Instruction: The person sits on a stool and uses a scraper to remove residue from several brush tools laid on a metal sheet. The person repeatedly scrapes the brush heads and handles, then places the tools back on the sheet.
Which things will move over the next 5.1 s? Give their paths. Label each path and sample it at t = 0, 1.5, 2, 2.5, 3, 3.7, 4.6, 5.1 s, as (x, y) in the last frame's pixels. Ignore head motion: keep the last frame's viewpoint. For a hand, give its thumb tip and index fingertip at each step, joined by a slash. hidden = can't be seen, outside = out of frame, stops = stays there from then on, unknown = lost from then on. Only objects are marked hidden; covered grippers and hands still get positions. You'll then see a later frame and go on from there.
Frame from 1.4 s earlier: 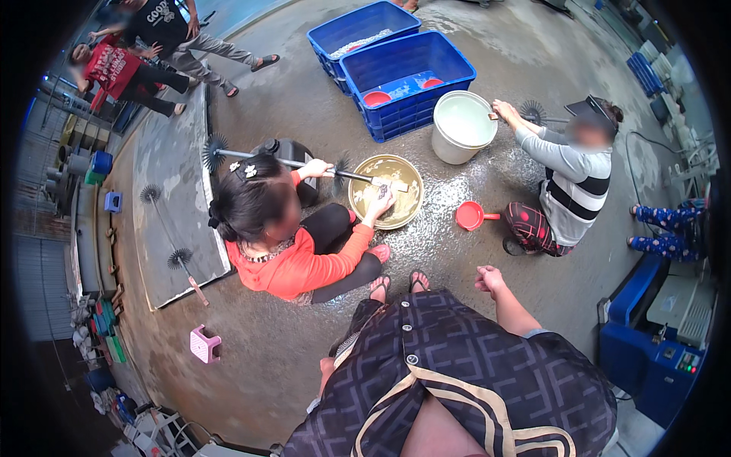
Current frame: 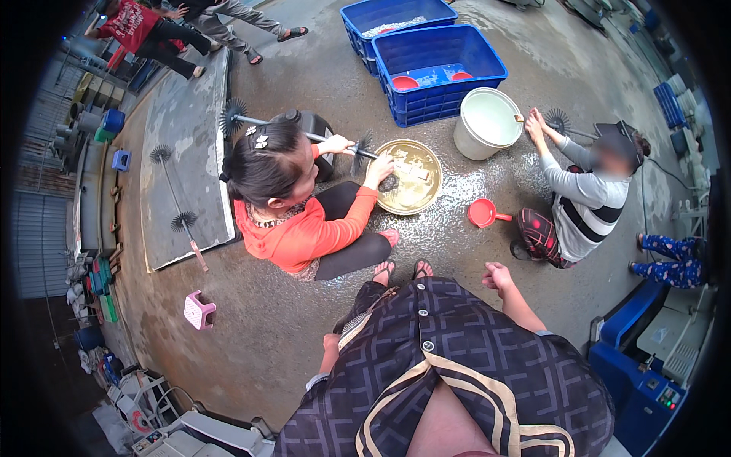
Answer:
metal scraper: (340, 327) hidden hidden (346, 358) (297, 380) (349, 416) (278, 436) (269, 450)
right hand: (487, 264)/(485, 266) (486, 267)/(485, 268) (485, 269)/(483, 270) (478, 269)/(478, 270) (436, 262)/(440, 261) (292, 305)/(299, 296) (208, 349)/(211, 343) (198, 380)/(201, 376)

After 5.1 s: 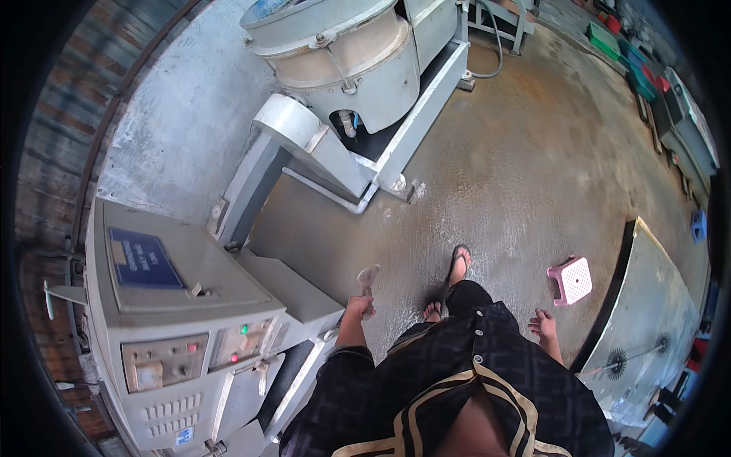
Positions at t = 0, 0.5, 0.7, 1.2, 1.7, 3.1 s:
metal scraper: (367, 280) (362, 209) (362, 190) (368, 182) hidden hidden
left hand: (372, 299)/(372, 303) (370, 225)/(369, 228) (366, 205)/(366, 208) (370, 195)/(370, 196) (418, 195)/(415, 195) unknown
right hand: (538, 311)/(536, 311) (542, 237)/(541, 238) (537, 293)/(538, 298) (418, 380)/(415, 387) (386, 372)/(382, 373) (373, 442)/(373, 437)

